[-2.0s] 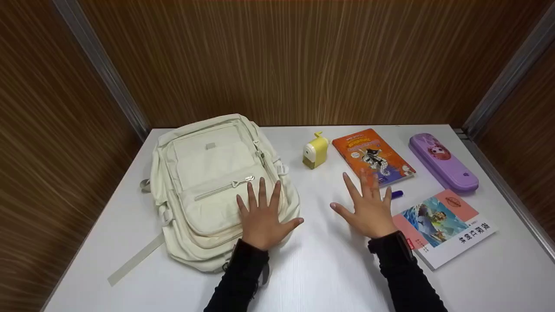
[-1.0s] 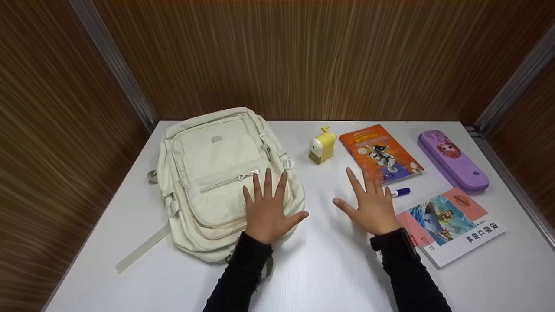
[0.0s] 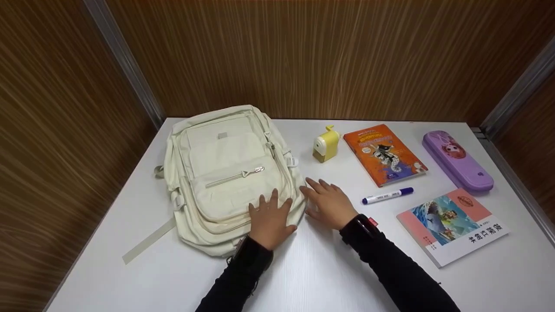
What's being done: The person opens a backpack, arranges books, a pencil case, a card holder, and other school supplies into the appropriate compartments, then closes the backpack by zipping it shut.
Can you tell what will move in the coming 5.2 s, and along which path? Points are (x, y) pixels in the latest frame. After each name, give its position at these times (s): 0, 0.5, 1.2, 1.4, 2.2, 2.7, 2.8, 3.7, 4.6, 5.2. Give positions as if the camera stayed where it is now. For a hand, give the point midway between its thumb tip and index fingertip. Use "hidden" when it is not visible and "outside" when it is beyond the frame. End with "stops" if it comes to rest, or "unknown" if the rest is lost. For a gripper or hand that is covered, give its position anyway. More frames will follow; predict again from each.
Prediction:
left hand: (298, 210) (299, 214) (288, 231) (283, 237) (287, 233) (282, 238) (279, 238) (251, 240) (256, 235) (255, 238)
right hand: (308, 197) (307, 199) (303, 221) (300, 228) (309, 176) (308, 177) (307, 179) (308, 197) (304, 201) (309, 203)

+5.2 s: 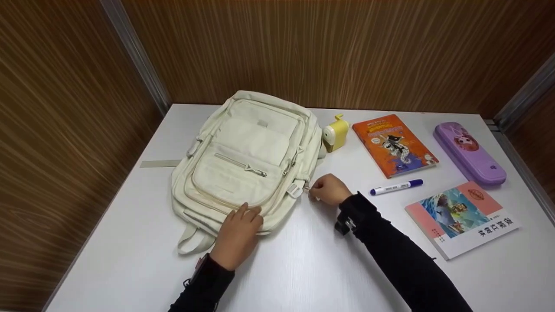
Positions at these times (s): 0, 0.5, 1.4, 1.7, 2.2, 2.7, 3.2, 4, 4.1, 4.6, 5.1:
cream backpack: (247, 163) (248, 162) (250, 162) (253, 163) (256, 165) (255, 166) (257, 164) (266, 164) (267, 163) (268, 164) (263, 165)
left hand: (261, 225) (249, 230) (261, 225) (273, 223) (234, 220) (238, 220) (259, 222) (278, 220) (280, 220) (249, 224) (254, 230)
right hand: (316, 192) (320, 196) (302, 226) (298, 235) (324, 217) (330, 207) (337, 209) (317, 225) (317, 224) (337, 209) (335, 205)

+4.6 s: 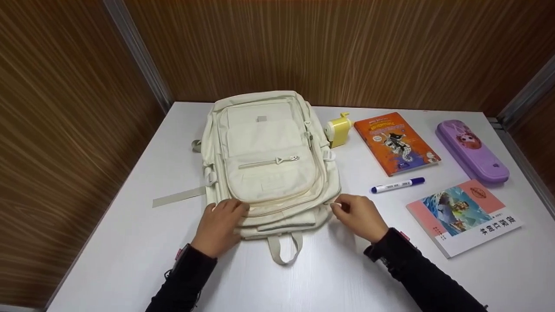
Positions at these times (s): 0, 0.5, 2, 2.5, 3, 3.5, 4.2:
cream backpack: (269, 161) (264, 163) (266, 163) (267, 165) (255, 167) stops
left hand: (250, 221) (255, 227) (273, 221) (263, 226) (262, 227) (282, 216) (269, 223)
right hand: (337, 207) (336, 203) (283, 233) (306, 227) (306, 217) (306, 221) (323, 211)

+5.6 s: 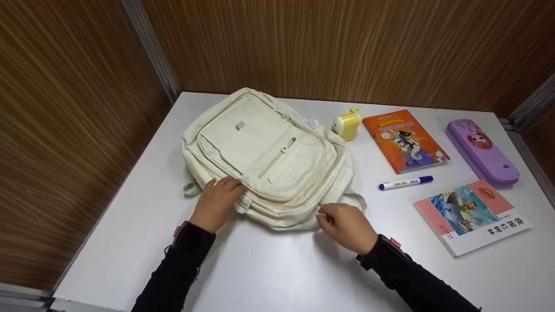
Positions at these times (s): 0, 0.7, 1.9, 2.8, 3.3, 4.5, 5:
cream backpack: (267, 158) (257, 159) (257, 160) (259, 161) (257, 163) (264, 159) (270, 160)
left hand: (249, 197) (243, 197) (235, 200) (239, 200) (257, 209) (262, 206) (245, 198)
right hand: (324, 218) (335, 224) (275, 233) (248, 225) (331, 165) (334, 186) (319, 204)

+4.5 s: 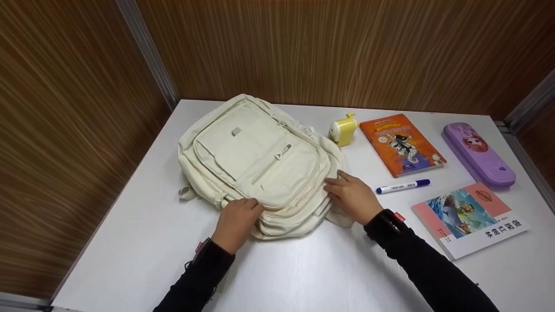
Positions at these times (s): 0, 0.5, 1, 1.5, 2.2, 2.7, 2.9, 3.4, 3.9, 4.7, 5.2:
pink and white book: (469, 219) (469, 219) (469, 219) (469, 219) (469, 219) (469, 219) (469, 219) (469, 219) (468, 220) (461, 218) (453, 216)
left hand: (260, 211) (242, 204) (282, 220) (270, 215) (260, 210) (267, 209) stops
right hand: (331, 190) (317, 209) (333, 190) (331, 202) (317, 213) (365, 196) (403, 191) (461, 217) (486, 234) (481, 232) (470, 232)

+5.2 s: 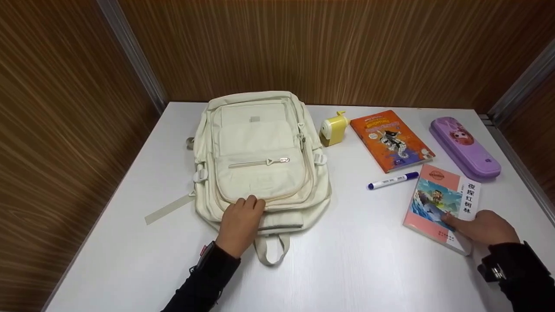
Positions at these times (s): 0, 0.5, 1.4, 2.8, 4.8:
pink and white book: (443, 208) (441, 207) (441, 206) (439, 191) (270, 180)
left hand: (259, 206) (259, 194) (258, 181) (260, 162) (261, 155)
right hand: (460, 223) (455, 223) (455, 218) (468, 190) (285, 168)

